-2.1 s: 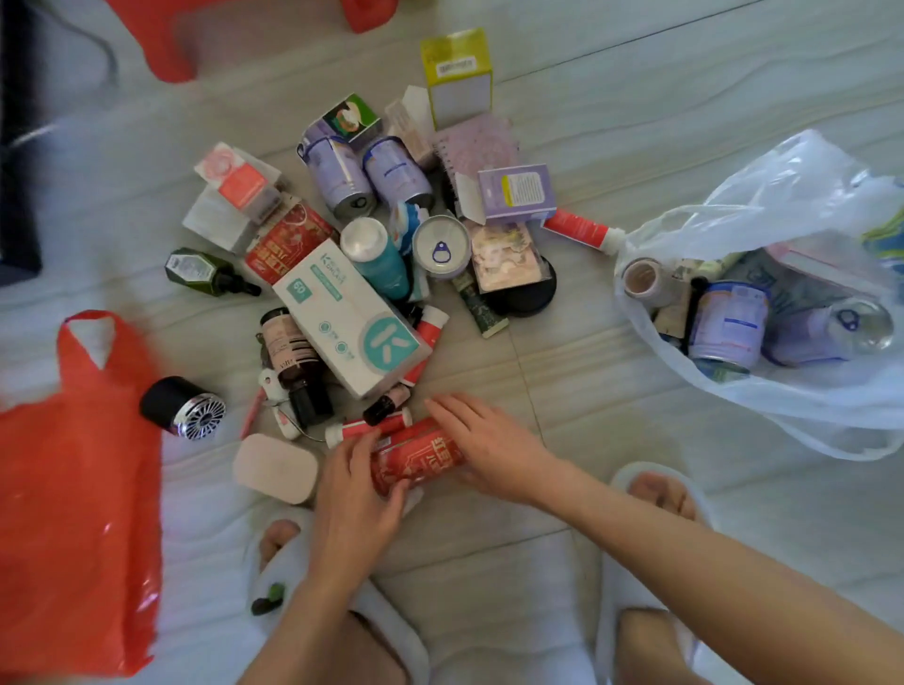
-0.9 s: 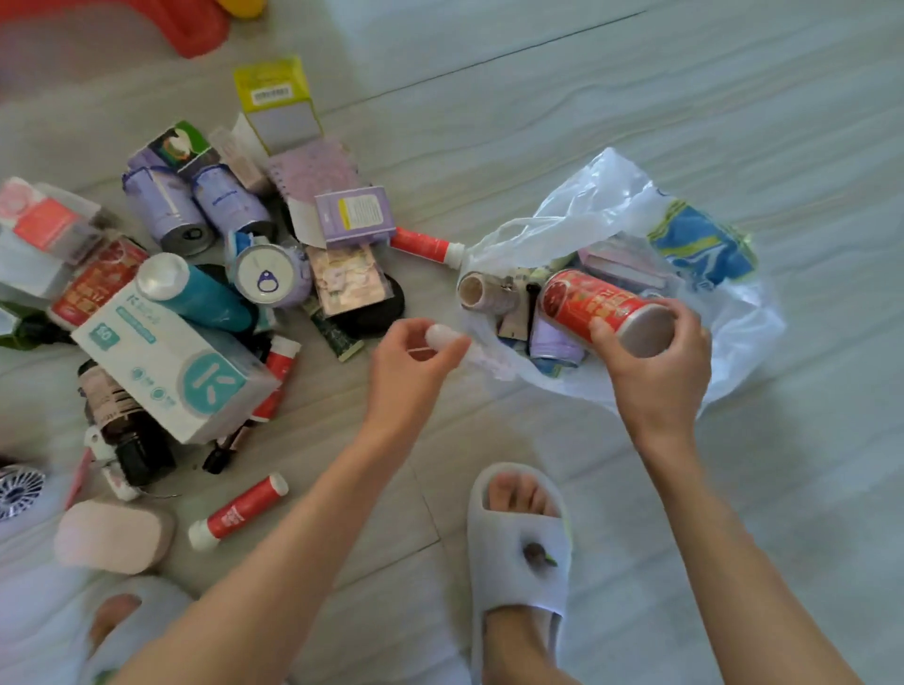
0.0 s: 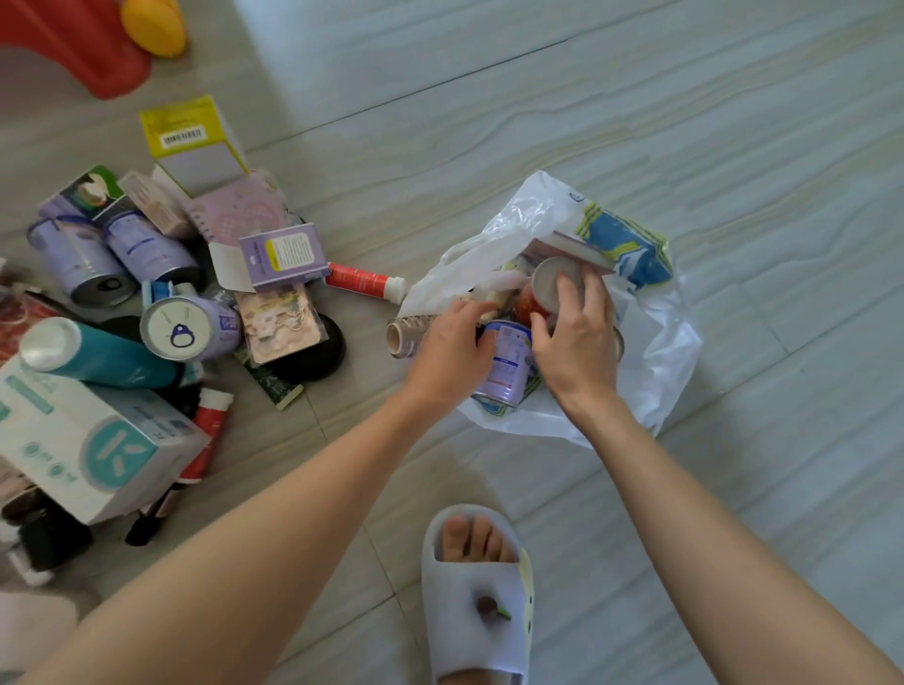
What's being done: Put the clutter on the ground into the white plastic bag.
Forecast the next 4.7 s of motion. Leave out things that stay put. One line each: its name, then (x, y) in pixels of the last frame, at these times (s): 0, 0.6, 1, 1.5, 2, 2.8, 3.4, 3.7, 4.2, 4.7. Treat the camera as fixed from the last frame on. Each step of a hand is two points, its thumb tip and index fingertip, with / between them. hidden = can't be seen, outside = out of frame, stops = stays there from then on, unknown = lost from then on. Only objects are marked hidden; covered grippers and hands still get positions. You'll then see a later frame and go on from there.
red tube with white cap: (148, 565) (148, 565) (235, 670) (294, 519) (303, 506) (382, 468) (515, 367) (555, 364) (604, 347) (615, 297)
pale pink rounded case: (34, 628) (34, 628) (9, 624) (99, 589) (157, 567) (293, 506) (342, 458) (471, 351) (497, 316) (494, 321)
left hand: (488, 325)/(493, 295) (188, 628)/(207, 575) (88, 620)/(65, 577) (158, 591)/(87, 578) (194, 601)/(171, 537) (313, 584)/(298, 498) (362, 503)/(354, 441) (482, 377)/(467, 349) (523, 365)/(520, 312) (504, 392)/(506, 338)
right hand: (541, 311)/(563, 276) (291, 595)/(280, 548) (260, 644)/(276, 634) (311, 541)/(316, 513) (312, 521)/(321, 491) (394, 494)/(404, 472) (522, 385)/(535, 377) (558, 388)/(557, 392) (615, 345)/(629, 342) (595, 292)/(620, 277)

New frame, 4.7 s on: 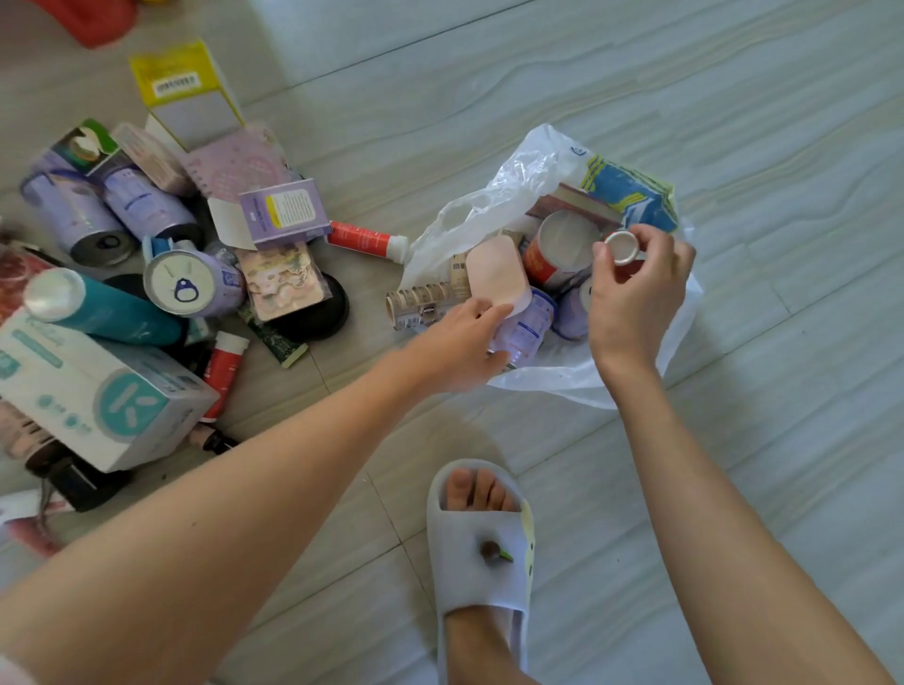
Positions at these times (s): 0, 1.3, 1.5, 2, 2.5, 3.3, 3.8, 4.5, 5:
pale pink rounded case: (499, 277) (473, 272) stops
red tube with white cap: (367, 242) (369, 256) (385, 261) (460, 278) (577, 262) (478, 237) stops
flat peach patterned palette: (284, 278) (277, 271) (274, 272) (295, 247) (466, 221) (458, 241) (454, 234) (457, 213) (457, 213)
small purple carton: (282, 212) (282, 212) (282, 212) (282, 212) (282, 212) (282, 212) (341, 223) (300, 181) (285, 202)
round black lid: (314, 309) (314, 309) (314, 309) (314, 309) (314, 309) (314, 309) (314, 309) (314, 309) (349, 316)
left hand: (509, 347)/(510, 295) (305, 351)/(307, 306) (294, 355)/(297, 330) (294, 270)/(290, 274) (402, 233)/(404, 235) (410, 329)/(411, 319) (331, 252)/(319, 202) (303, 210)/(258, 162) (278, 216)/(258, 195)
right hand: (602, 244)/(627, 229) (369, 256)/(369, 242) (370, 251)/(374, 242) (428, 270)/(435, 258) (582, 236)/(579, 241) (474, 278)/(471, 257) (490, 264)/(490, 280) (327, 324)/(336, 277) (342, 351)/(360, 281)

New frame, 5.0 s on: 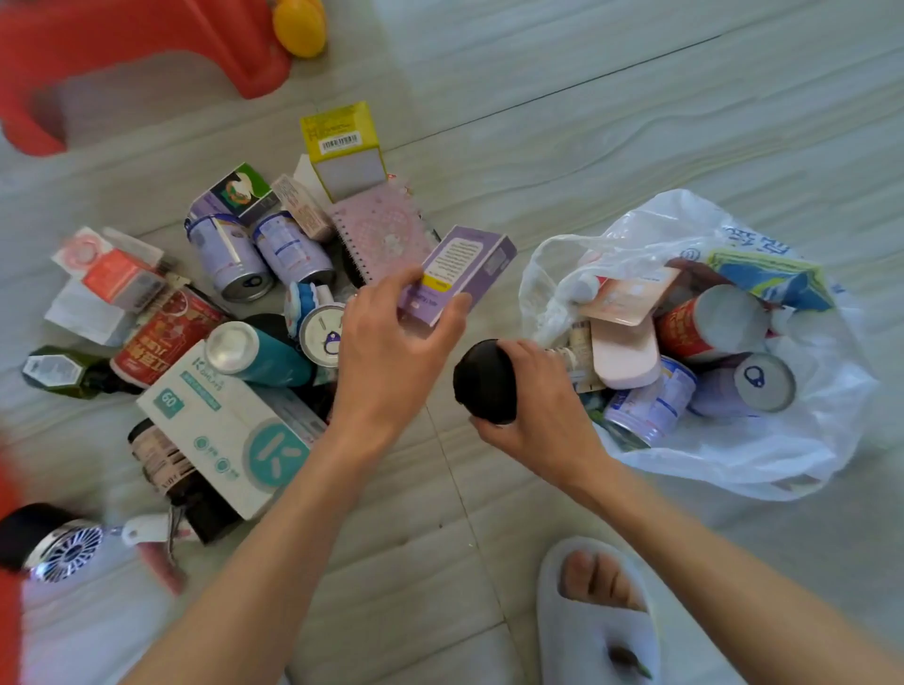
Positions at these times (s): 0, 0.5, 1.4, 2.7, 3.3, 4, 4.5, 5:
small purple carton: (459, 274) (563, 318) (632, 322) (646, 278) stops
round black lid: (487, 381) (671, 283) (577, 296) stops
beige hair roller: (572, 362) (572, 362) (572, 362) (528, 449) (548, 496) (548, 496) (548, 496) (530, 510)
white plastic bag: (695, 346) (695, 346) (688, 327) (687, 327) (692, 334) (699, 319) (629, 353) (647, 364)
left hand: (463, 295)/(429, 263) (578, 333)/(551, 322) (561, 328)/(533, 296) (525, 480)/(515, 431) (556, 296)/(564, 305) (540, 163)/(548, 193) (550, 295)/(543, 303) (474, 434)/(470, 396)
right hand: (476, 416)/(499, 344) (635, 303)/(680, 258) (620, 346)/(629, 331) (619, 419)/(606, 396) (795, 404)/(787, 427) outside (855, 326)/(855, 329) (559, 554)/(543, 520)

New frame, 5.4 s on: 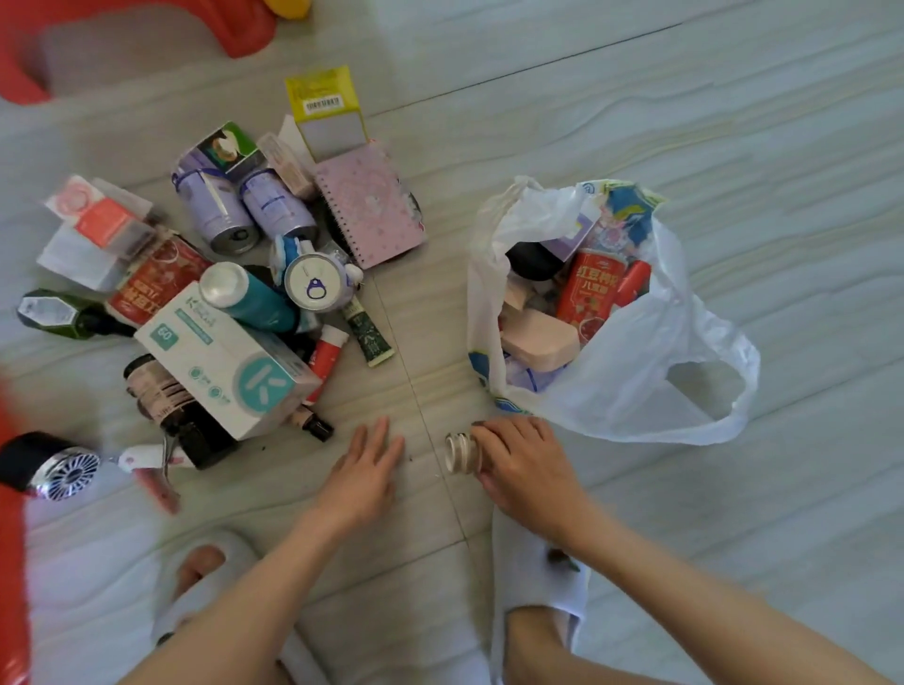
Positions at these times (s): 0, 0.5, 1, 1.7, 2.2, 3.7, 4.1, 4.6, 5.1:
beige hair roller: (470, 452) (552, 298) hidden hidden (618, 570) hidden hidden hidden hidden
white plastic bag: (605, 318) (605, 318) (605, 318) (605, 318) (605, 318) (605, 318) (605, 318) (583, 335) (589, 332)
white and teal box: (226, 360) (226, 360) (215, 354) (123, 390) hidden (566, 276) (554, 282) (538, 284) (538, 284)
purple pull-tab can: (318, 281) (318, 281) (301, 281) (227, 339) hidden (767, 256) (790, 276) (846, 268) outside
left hand: (384, 477)/(400, 427) (393, 454)/(403, 429) (255, 357)/(162, 368) (148, 406)/(21, 380) unknown
right hand: (483, 459)/(479, 439) (536, 309)/(549, 268) (295, 303)/(288, 228) (270, 353)/(280, 252) (829, 331)/outside (674, 274)/(685, 273) (692, 284)/(684, 284) (685, 286)/(672, 286) (718, 357)/(718, 315)

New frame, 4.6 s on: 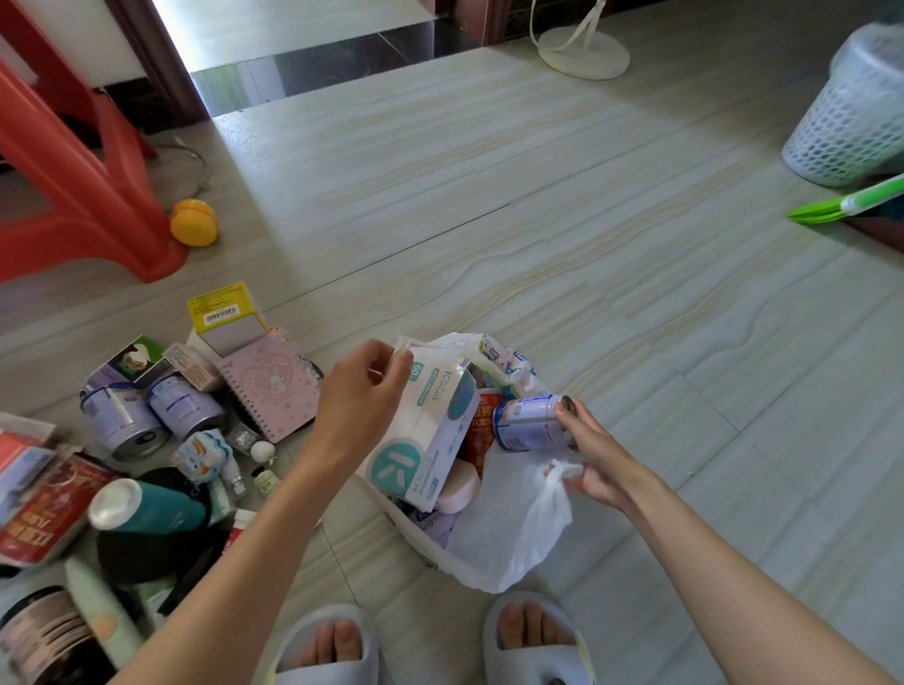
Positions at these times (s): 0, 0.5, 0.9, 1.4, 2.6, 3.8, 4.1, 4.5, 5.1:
white plastic bag: (473, 466) (480, 461) (467, 450) (468, 446) (473, 438) (501, 353) (495, 346) (497, 390) (485, 393)
purple pull-tab can: (534, 422) (539, 372) (539, 372) (506, 338) (519, 371) (519, 371) (519, 371) (519, 371) hidden
left hand: (406, 345)/(406, 365) (410, 363)/(412, 382) (411, 358)/(410, 381) (397, 344)/(404, 356) (395, 304)/(415, 304) (390, 135)/(404, 135) (353, 237)/(364, 218) (367, 343)/(376, 334) (357, 376)/(363, 344)
right hand: (547, 404)/(540, 404) (597, 458)/(591, 418) (550, 377)/(548, 367) (510, 353)/(536, 359) (526, 395)/(552, 420) (673, 138)/(707, 92) (635, 194)/(687, 110) (628, 320)/(633, 284) (573, 362)/(586, 310)

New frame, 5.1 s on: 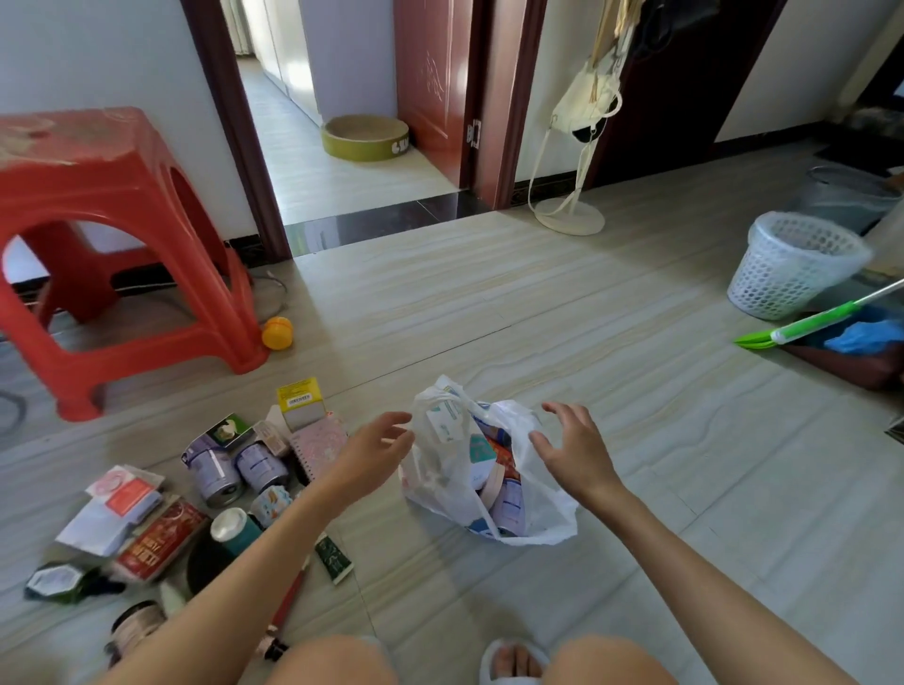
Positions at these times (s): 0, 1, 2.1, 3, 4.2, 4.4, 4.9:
teal bottle with silver base: (237, 532) (235, 528) (438, 456) (484, 471) (549, 446) stops
dark green cream tube: (332, 556) (320, 544) (528, 469) (545, 496) (545, 496) hidden hidden
left hand: (409, 432)/(411, 416) (254, 541)/(231, 496) (439, 472)/(422, 428) (478, 491)/(471, 451) (471, 466)/(480, 448) (450, 441)/(436, 441) (421, 490)/(409, 498)
right hand: (532, 431)/(542, 402) (324, 554)/(339, 538) (536, 476)/(543, 484) (543, 563)/(547, 539) (592, 434)/(583, 436) (581, 380)/(572, 384) (568, 396)/(568, 403)

